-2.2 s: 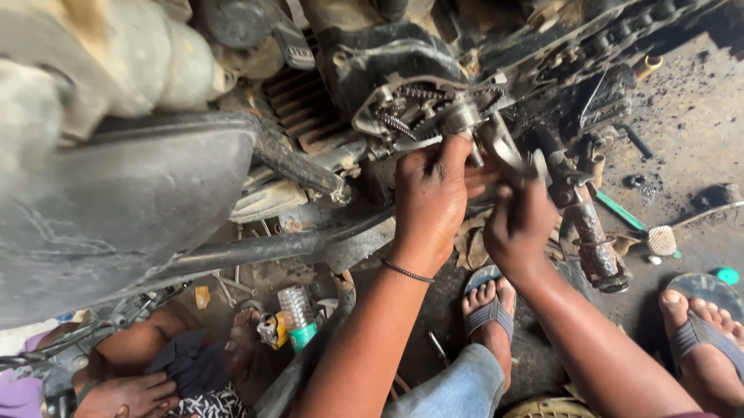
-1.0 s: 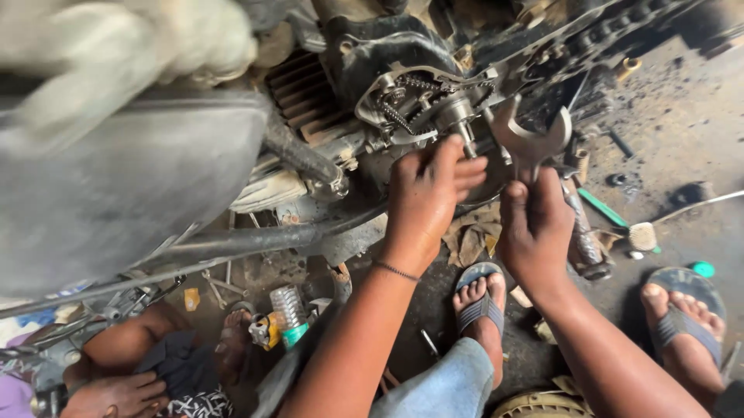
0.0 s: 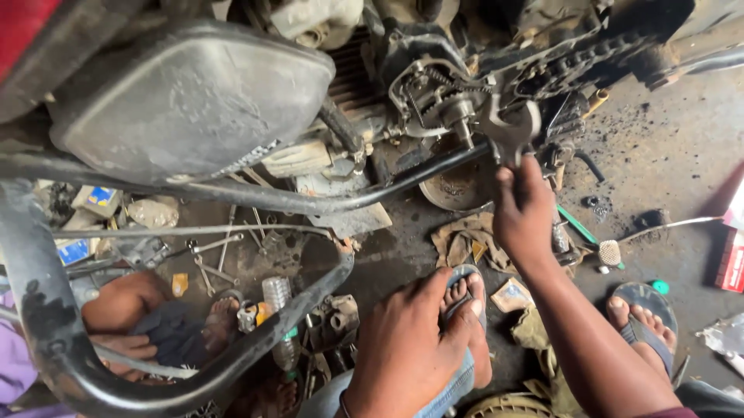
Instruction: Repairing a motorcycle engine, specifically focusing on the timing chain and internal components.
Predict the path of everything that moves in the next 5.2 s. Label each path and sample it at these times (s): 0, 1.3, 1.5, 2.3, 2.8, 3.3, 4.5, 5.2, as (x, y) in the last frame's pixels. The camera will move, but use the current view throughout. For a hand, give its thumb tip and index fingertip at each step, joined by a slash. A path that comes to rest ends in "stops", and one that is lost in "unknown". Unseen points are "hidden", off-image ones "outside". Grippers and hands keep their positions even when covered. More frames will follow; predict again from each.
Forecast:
large steel open-end wrench: (511, 140) (522, 131) (523, 134) (529, 140) (518, 135) (526, 139) (512, 132) (535, 130)
left hand: (471, 307)/(455, 274) (465, 286)/(443, 255) (465, 285)/(442, 253) (468, 285)/(444, 263) (466, 286)/(445, 268) (465, 285)/(444, 263) (464, 281)/(441, 252) (466, 282)/(441, 252)
right hand: (506, 169)/(508, 170) (531, 148)/(544, 146) (531, 149)/(549, 147) (531, 148)/(550, 151) (532, 148)/(543, 150) (534, 155)/(551, 156) (525, 147)/(534, 143) (528, 145)/(531, 138)

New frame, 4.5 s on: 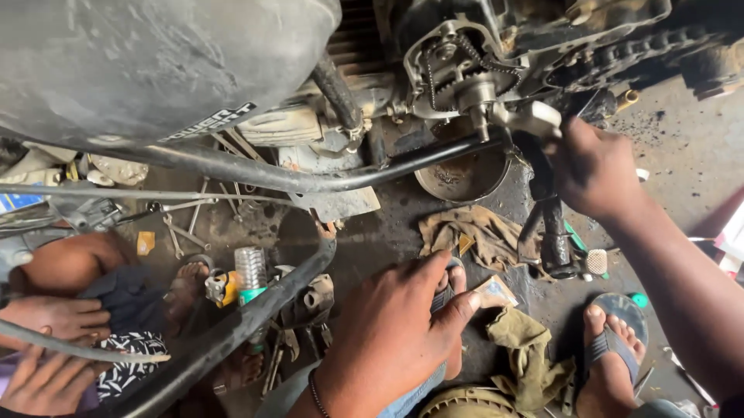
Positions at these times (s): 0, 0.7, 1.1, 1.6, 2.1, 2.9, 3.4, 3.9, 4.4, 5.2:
large steel open-end wrench: (544, 127) (572, 128) (569, 137) (546, 126) (571, 133) (577, 126) (546, 121) (558, 130) (545, 131) (555, 127)
left hand: (477, 302)/(450, 261) (478, 304)/(450, 260) (477, 308)/(449, 266) (480, 304)/(453, 259) (477, 307)/(452, 261) (477, 305)/(452, 259) (477, 303)/(449, 258) (474, 305)/(446, 262) (474, 303)/(447, 262) (475, 306)/(449, 282)

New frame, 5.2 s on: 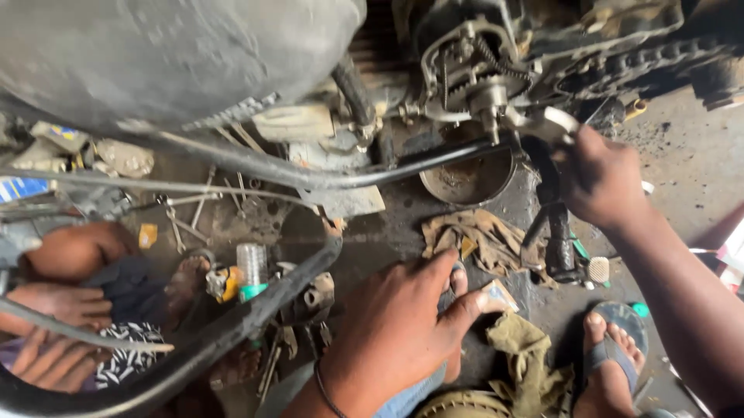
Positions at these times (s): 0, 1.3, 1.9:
large steel open-end wrench: (557, 131) (555, 139) (703, 164)
left hand: (479, 303)/(452, 281) (474, 304)/(446, 263) (462, 333)/(438, 279)
right hand: (560, 155)/(567, 147) (552, 152)/(568, 157) (703, 204)/(698, 210)

